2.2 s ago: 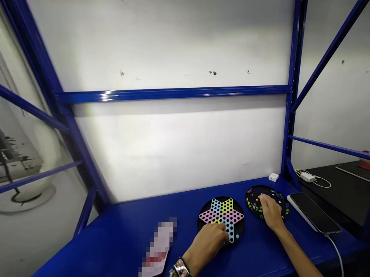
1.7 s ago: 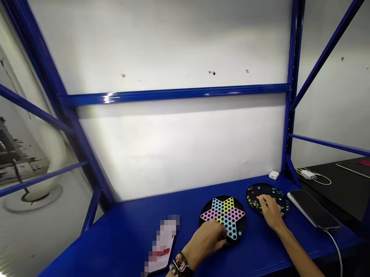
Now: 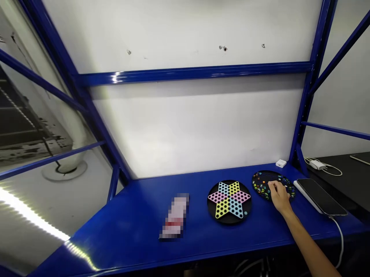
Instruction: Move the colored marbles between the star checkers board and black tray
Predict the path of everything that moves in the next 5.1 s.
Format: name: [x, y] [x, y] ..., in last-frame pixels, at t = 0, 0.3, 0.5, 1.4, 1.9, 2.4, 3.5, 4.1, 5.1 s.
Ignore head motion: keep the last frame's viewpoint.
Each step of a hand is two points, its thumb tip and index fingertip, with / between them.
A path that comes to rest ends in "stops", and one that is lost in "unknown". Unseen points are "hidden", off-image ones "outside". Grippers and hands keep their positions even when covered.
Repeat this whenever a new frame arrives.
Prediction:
handful of light blue marbles: hidden hidden hidden hidden hidden [282, 190] [285, 183] [281, 185] [269, 177]
right hand: [270, 183]/[267, 187] [246, 195]/[244, 189] [231, 213]/[229, 199] [229, 211]/[227, 201] [282, 193]/[277, 187] [285, 194]/[278, 191] [282, 177]/[282, 179] [276, 176]/[277, 184] [269, 172]/[267, 179]

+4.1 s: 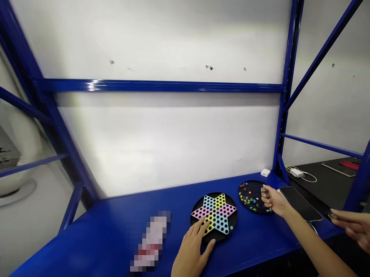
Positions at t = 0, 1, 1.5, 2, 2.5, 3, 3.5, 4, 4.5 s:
handful of light blue marbles: [266, 195] [256, 188] [253, 191] [229, 202] stops
right hand: [262, 186]/[263, 194] [256, 183]/[254, 190] [254, 194]/[253, 193] [230, 199]/[229, 197] [228, 200]/[225, 196] [265, 186]/[262, 187] [250, 187]/[248, 185] [265, 183]/[261, 181] [259, 188]/[257, 188]

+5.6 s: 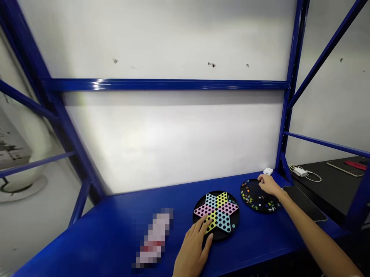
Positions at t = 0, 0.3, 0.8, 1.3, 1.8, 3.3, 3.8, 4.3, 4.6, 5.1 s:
handful of green marbles: hidden hidden hidden hidden hidden [252, 197] [260, 190] [254, 188] stops
right hand: [261, 184]/[258, 182] [250, 183]/[246, 182] [236, 190]/[236, 191] [230, 197]/[229, 200] [270, 203]/[268, 202] [251, 197]/[252, 199] [259, 186]/[259, 192] unknown

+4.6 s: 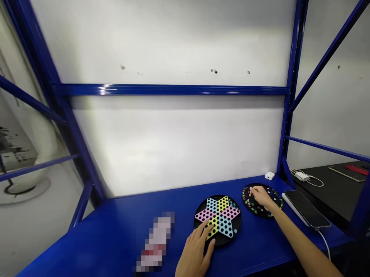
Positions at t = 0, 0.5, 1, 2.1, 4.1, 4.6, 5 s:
handful of green marbles: [251, 191] [253, 191] [255, 191] hidden [236, 225] stops
left hand: [213, 240]/[214, 225] [213, 239]/[214, 225] [212, 239]/[214, 225] [212, 239]/[214, 224] [209, 236]/[219, 245] [223, 219]/[226, 223] [235, 222]/[238, 224]
right hand: [251, 187]/[252, 194] [245, 201]/[244, 201] [253, 178]/[250, 186] unknown

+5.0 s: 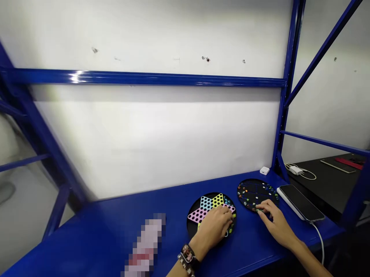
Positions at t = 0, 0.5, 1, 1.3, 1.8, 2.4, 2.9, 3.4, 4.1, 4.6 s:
handful of dark red marbles: hidden hidden hidden hidden hidden [248, 201] [240, 199] [212, 236] [215, 241] [215, 241]
left hand: [231, 222]/[234, 222] [242, 248]/[240, 218] [230, 253]/[236, 228] [231, 258]/[236, 234] [232, 253]/[234, 233] [222, 235]/[222, 226] [215, 229]/[217, 224] [203, 231]/[204, 221] [204, 228]/[206, 220] [203, 227]/[206, 221]
right hand: [258, 210]/[255, 209] [266, 215]/[263, 205] [254, 208]/[252, 211] [254, 207]/[253, 207] [254, 212]/[254, 212] [246, 203]/[244, 204] [236, 200]/[235, 200] [214, 245]/[205, 240] [239, 193]/[238, 195] [245, 183]/[248, 187]

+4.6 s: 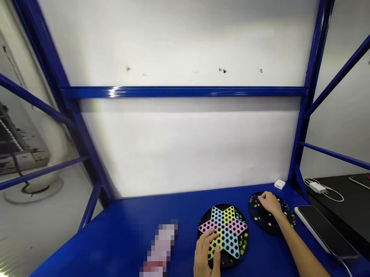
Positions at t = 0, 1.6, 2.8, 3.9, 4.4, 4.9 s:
handful of orange marbles: [260, 198] [262, 197] [259, 195] [253, 205] [250, 196] hidden
left hand: [216, 244]/[218, 236] [196, 210]/[201, 212] [199, 208]/[202, 211] [202, 212]/[206, 216] [205, 218]/[206, 228] [202, 215]/[203, 225]
right hand: [259, 197]/[261, 201] [260, 189]/[259, 192] [258, 188]/[256, 192] [251, 205]/[252, 207] [245, 195]/[248, 200] [216, 206]/[217, 207]

